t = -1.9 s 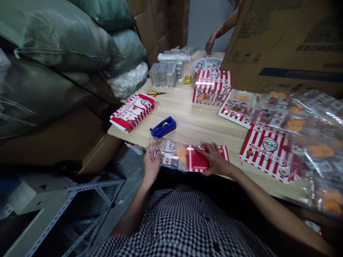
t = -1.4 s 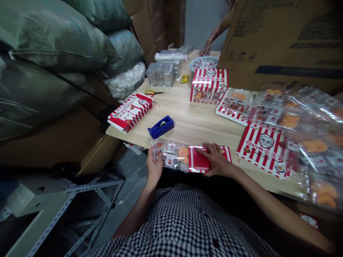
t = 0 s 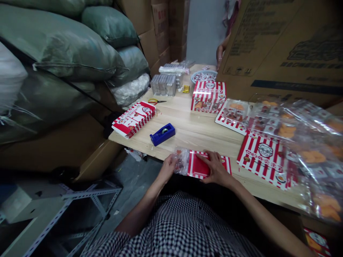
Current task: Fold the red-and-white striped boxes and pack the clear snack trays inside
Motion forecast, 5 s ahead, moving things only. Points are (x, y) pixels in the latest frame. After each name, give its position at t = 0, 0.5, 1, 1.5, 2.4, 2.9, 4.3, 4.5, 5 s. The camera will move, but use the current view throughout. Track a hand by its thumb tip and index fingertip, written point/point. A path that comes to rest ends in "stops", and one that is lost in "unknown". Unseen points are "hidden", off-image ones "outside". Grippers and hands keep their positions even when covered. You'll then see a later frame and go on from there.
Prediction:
red-and-white striped box: (209, 165) (207, 163) (207, 147) (220, 156) (216, 156) (216, 156) (201, 191) stops
clear snack tray: (183, 161) (185, 159) (195, 138) (223, 151) (218, 150) (219, 148) hidden hidden hidden
left hand: (182, 158)/(182, 156) (183, 157)/(186, 155) (191, 147)/(185, 132) (207, 149)/(214, 139) (206, 146)/(208, 141) (206, 144)/(214, 140) (198, 165)/(201, 164) (200, 161)/(203, 165) (204, 164)/(206, 165)
right hand: (201, 180)/(196, 155) (198, 176)/(196, 152) (195, 159)/(221, 136) (243, 155)/(240, 151) (238, 154)/(238, 152) (235, 152)/(234, 149) (216, 172)/(213, 170) (218, 169)/(213, 170) (214, 167)/(211, 165)

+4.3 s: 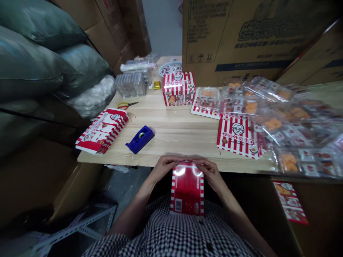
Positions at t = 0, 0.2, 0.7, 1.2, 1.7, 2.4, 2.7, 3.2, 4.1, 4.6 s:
red-and-white striped box: (188, 188) (188, 188) (189, 187) (189, 190) (186, 193) (186, 189) (185, 191) (186, 191) (187, 164) (188, 150)
left hand: (180, 162)/(184, 160) (181, 159)/(185, 161) (186, 160)/(188, 160) (183, 165)/(190, 165) (180, 172)/(187, 167) (135, 147)/(132, 139) (143, 143)/(135, 137) (136, 135)/(135, 137) (140, 147)/(141, 148) (184, 148)/(171, 136)
right hand: (198, 165)/(195, 163) (199, 162)/(196, 163) (195, 160)/(193, 159) (200, 165)/(193, 162) (198, 171)/(191, 166) (195, 166)/(191, 162) (193, 167)/(189, 163) (194, 167)/(190, 162) (201, 155)/(200, 153) (192, 153)/(193, 141)

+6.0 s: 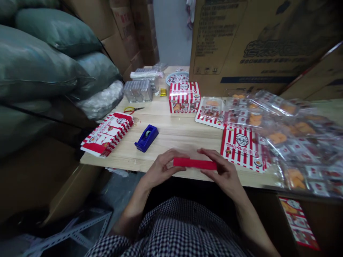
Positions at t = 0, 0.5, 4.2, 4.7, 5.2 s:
red-and-white striped box: (195, 163) (214, 164) hidden hidden hidden
red-and-white striped box: (107, 132) (107, 132) (102, 132) (181, 164) (200, 164)
left hand: (186, 169)/(191, 158) (194, 182)/(208, 175) (104, 134)/(103, 132) (164, 157)/(165, 147) (200, 168)/(193, 152)
right hand: (204, 170)/(204, 151) (235, 183)/(234, 166) unknown

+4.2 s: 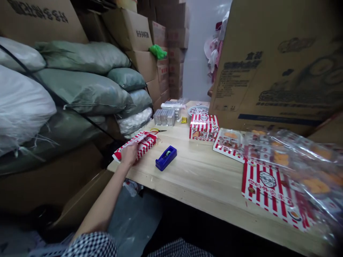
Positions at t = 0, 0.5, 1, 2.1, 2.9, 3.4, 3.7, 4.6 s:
red-and-white striped box: (135, 145) (200, 184) (223, 187) (219, 205) (212, 214) (212, 213) (213, 212) (216, 217)
left hand: (137, 146)/(136, 144) (185, 175)/(185, 167) (220, 196)/(212, 178) (198, 184)/(197, 176) (199, 190)/(198, 193) (198, 188)/(199, 180) (200, 187)/(200, 183) (204, 188)/(208, 190)

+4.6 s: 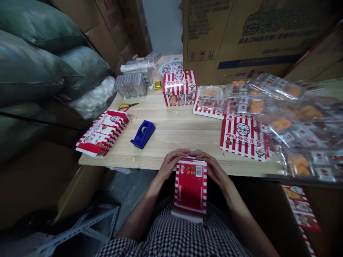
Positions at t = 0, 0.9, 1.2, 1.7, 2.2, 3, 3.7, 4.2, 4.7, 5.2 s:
red-and-white striped box: (191, 188) (192, 188) (192, 189) (193, 192) (193, 182) (187, 174) (196, 147) (189, 142) (197, 151) (189, 160)
left hand: (183, 157)/(188, 157) (189, 157)/(189, 159) (187, 160)/(188, 163) (186, 170)/(192, 162) (183, 158)/(190, 154) (137, 138)/(136, 141) (128, 144)/(129, 147) (187, 143)/(171, 125) (188, 140)/(173, 121) (186, 149)/(187, 149)
right hand: (201, 158)/(198, 159) (201, 160)/(198, 157) (201, 161)/(200, 161) (207, 168)/(203, 165) (208, 164)/(202, 158) (204, 159)/(203, 152) (215, 149)/(217, 140) (197, 158)/(191, 152) (211, 153)/(209, 148) (212, 143)/(210, 141)

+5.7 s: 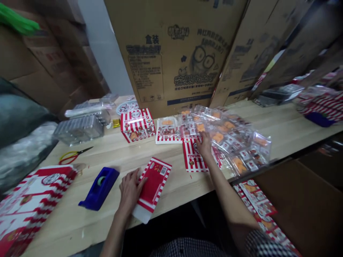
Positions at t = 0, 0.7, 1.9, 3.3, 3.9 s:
red-and-white striped box: (152, 187) (152, 186) (154, 189) (159, 202) (148, 205)
clear snack tray: (194, 130) (194, 127) (96, 251) (120, 233) (118, 225)
left hand: (144, 177)/(140, 170) (144, 179)/(142, 169) (82, 255)/(84, 243) (118, 230)/(116, 215) (119, 219)/(126, 208)
right hand: (197, 139)/(197, 133) (199, 129)/(199, 130) (165, 201)/(141, 186) (163, 225)/(143, 199) (150, 230)/(134, 198)

